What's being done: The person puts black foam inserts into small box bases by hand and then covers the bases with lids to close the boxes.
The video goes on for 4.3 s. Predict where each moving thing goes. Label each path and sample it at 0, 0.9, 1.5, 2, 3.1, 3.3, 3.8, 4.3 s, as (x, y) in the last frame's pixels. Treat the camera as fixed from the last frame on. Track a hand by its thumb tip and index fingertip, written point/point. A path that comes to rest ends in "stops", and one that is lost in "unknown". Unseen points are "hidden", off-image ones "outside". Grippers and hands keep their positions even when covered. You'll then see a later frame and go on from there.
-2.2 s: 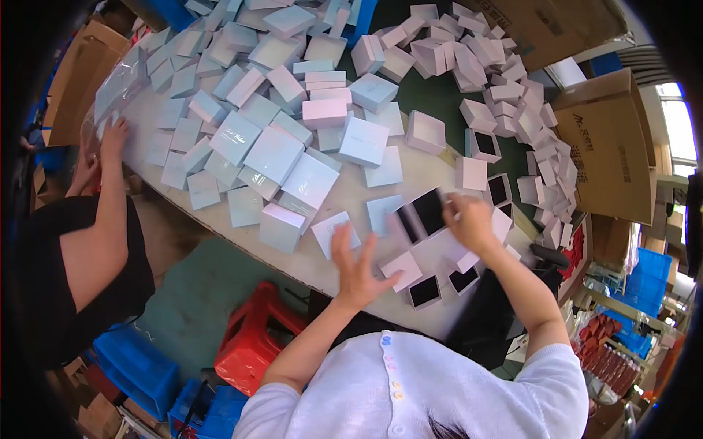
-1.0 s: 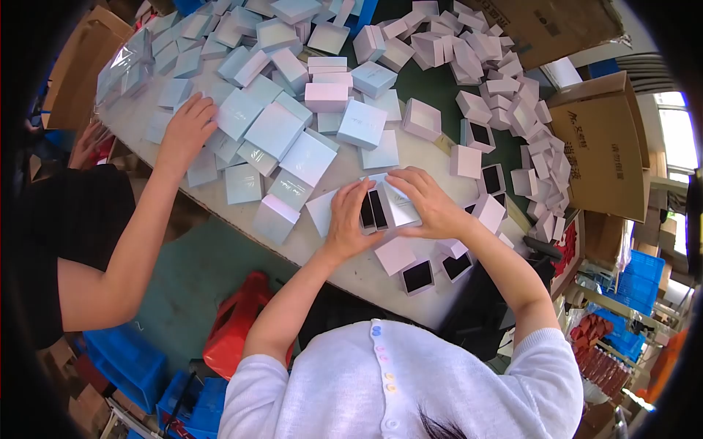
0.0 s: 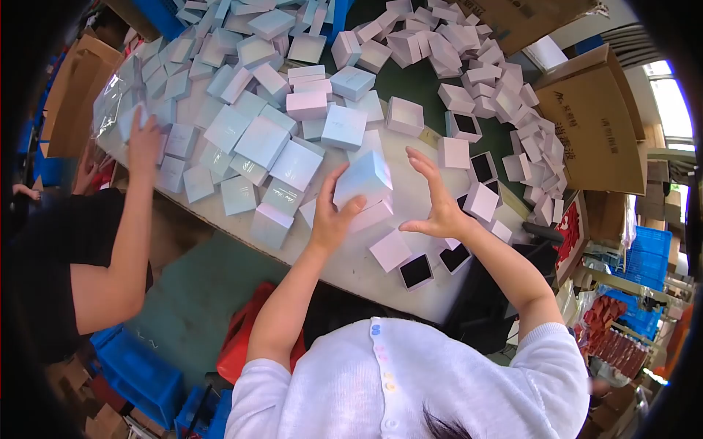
pink box base with black foam: hidden (349, 157) (346, 133) (281, 144) (338, 205) (350, 204) (361, 195) hidden
light blue box lid: hidden hidden hidden (257, 52) (359, 197) (370, 197) (369, 194) (372, 148)
left hand: (375, 203)/(356, 166) (338, 151)/(330, 138) (360, 160)/(347, 128) (299, 165)/(281, 149) (375, 236)/(322, 140) (382, 237)/(338, 146) (379, 205)/(340, 149) (335, 124)/(321, 86)
right hand: (398, 229)/(406, 163) (406, 133)/(410, 124) (371, 151)/(370, 144) (276, 57)/(270, 48) (369, 238)/(345, 160) (369, 236)/(351, 167) (386, 184)/(382, 162) (432, 126)/(435, 111)

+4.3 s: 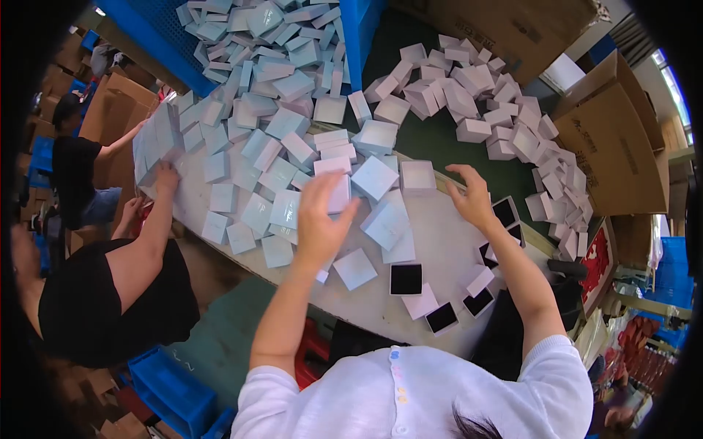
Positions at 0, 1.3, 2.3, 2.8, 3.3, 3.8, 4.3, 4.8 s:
pink box base with black foam: (405, 279) (405, 276) (391, 245) (393, 244) (399, 243) (393, 252) hidden hidden
light blue box lid: hidden (446, 270) (444, 243) (448, 238) (441, 233) (403, 248) (383, 246) (381, 245)
light blue box lid: hidden hidden hidden hidden hidden hidden (445, 142) (436, 126)
left hand: (356, 200)/(340, 167) (408, 295)/(409, 287) (390, 265)/(379, 229) (393, 264)/(383, 227) (395, 264)/(387, 222) (401, 265)/(405, 228) (392, 264)/(383, 230) (425, 268)/(426, 250)
right hand: (449, 185)/(450, 170) (448, 312)/(449, 289) (446, 247)/(455, 230) (443, 256)/(449, 248) (437, 253)/(444, 221) (406, 267)/(399, 246) (451, 163)/(452, 153) (442, 137)/(454, 123)

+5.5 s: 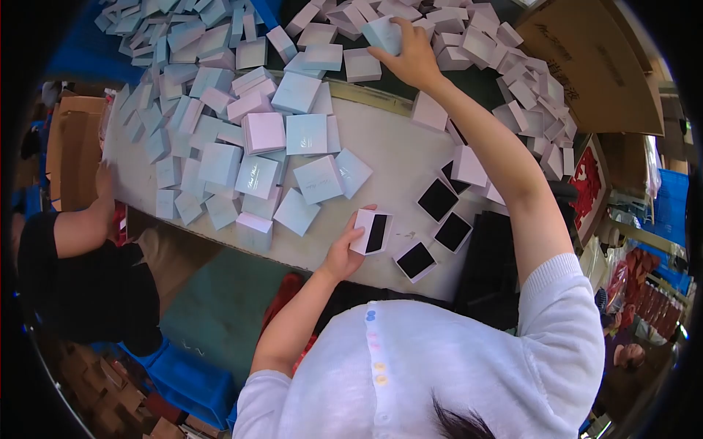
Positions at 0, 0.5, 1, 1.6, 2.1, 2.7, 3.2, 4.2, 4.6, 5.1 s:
pink box base with black foam: (370, 232) (355, 237) (348, 239) hidden hidden hidden hidden hidden hidden hidden
light blue box lid: (383, 35) (369, 224) (365, 231) (349, 229) (282, 175) stops
pink box base with black foam: (415, 261) (415, 261) (415, 261) (415, 261) (415, 261) (415, 261) (420, 260) (362, 248) (366, 248) hidden
light blue box lid: hidden hidden hidden hidden hidden (366, 67) (429, 118) (370, 243) (373, 243) (249, 170)
light blue box lid: hidden hidden hidden hidden hidden (362, 40) (431, 89) stops
light blue box lid: hidden hidden hidden hidden hidden (355, 97) (400, 69) stops
left hand: (372, 237)/(375, 207) (366, 248)/(347, 214) (362, 245)/(351, 212) (343, 250)/(317, 214) (283, 185)/(240, 154) (337, 249)/(322, 221) (421, 277)/(425, 255) (379, 248)/(351, 214) (382, 252)/(364, 216) (325, 218)/(273, 203)
right hand: (377, 55)/(396, 25) (379, 249)/(361, 226) (372, 251)/(350, 238) (336, 201)/(317, 180) (247, 35)/(231, 32) (352, 89)/(361, 64) (435, 113)/(444, 111) (378, 261)/(363, 239) (381, 260)/(366, 242) (400, 140)/(390, 118)

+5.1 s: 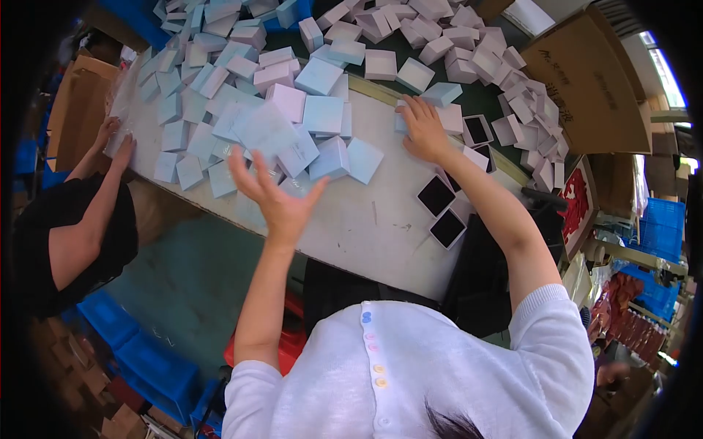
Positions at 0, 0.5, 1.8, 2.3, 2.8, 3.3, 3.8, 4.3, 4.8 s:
light blue box lid: (267, 132) (221, 122) stops
pink box base with black foam: (436, 196) (392, 214) hidden hidden hidden hidden hidden hidden hidden
light blue box lid: (404, 119) (404, 160) hidden hidden hidden hidden hidden hidden hidden
pink box base with black foam: (447, 228) (447, 228) (448, 230) (374, 219) (367, 223) hidden hidden hidden hidden
light blue box lid: (442, 94) (442, 94) (427, 90) (395, 208) (379, 217) (276, 105) (296, 98) stops
light blue box lid: (347, 50) (347, 50) (347, 50) (347, 50) (347, 50) (347, 50) (463, 100) (418, 252) (424, 233)
pink box base with black foam: (475, 160) (475, 160) (475, 160) (475, 160) (475, 160) (475, 160) (475, 160) (463, 177) (421, 187)
left hand: (335, 185)/(292, 155) (391, 238)/(385, 224) (436, 251)/(458, 230) (381, 235)/(370, 197) (380, 230)/(371, 195) (312, 167)/(267, 132) (459, 200)/(466, 170) (439, 180)/(463, 163) (413, 207)/(423, 174)
right hand: (408, 133)/(402, 111) (407, 176)/(405, 139) (427, 108)/(440, 90) (404, 228)/(394, 199) (391, 235)/(373, 221) (359, 83)/(354, 59) (474, 90)/(469, 89) (417, 250)/(415, 239) (421, 257)/(415, 223)

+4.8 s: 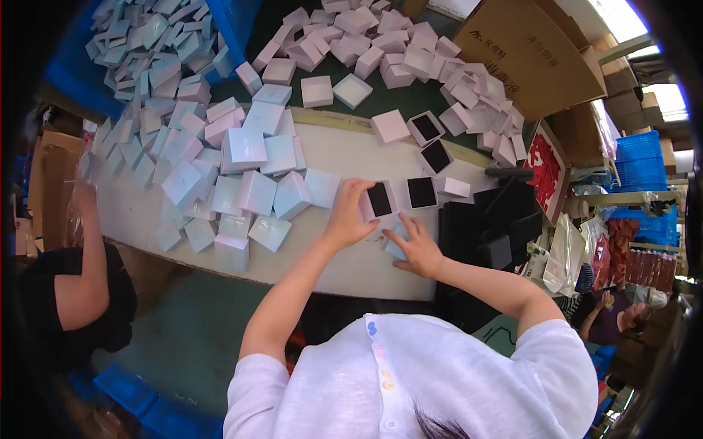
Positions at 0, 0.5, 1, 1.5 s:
light blue box lid: (398, 241) (347, 242) (299, 204) (225, 176)
pink box base with black foam: (379, 200) (339, 245) hidden hidden
left hand: (378, 220)/(378, 187) (356, 255)/(336, 215) (315, 232)/(275, 196) (286, 224)/(253, 203)
right hand: (401, 265)/(385, 235) (362, 258)/(340, 242) (370, 216)/(364, 188) (225, 81)/(212, 72)

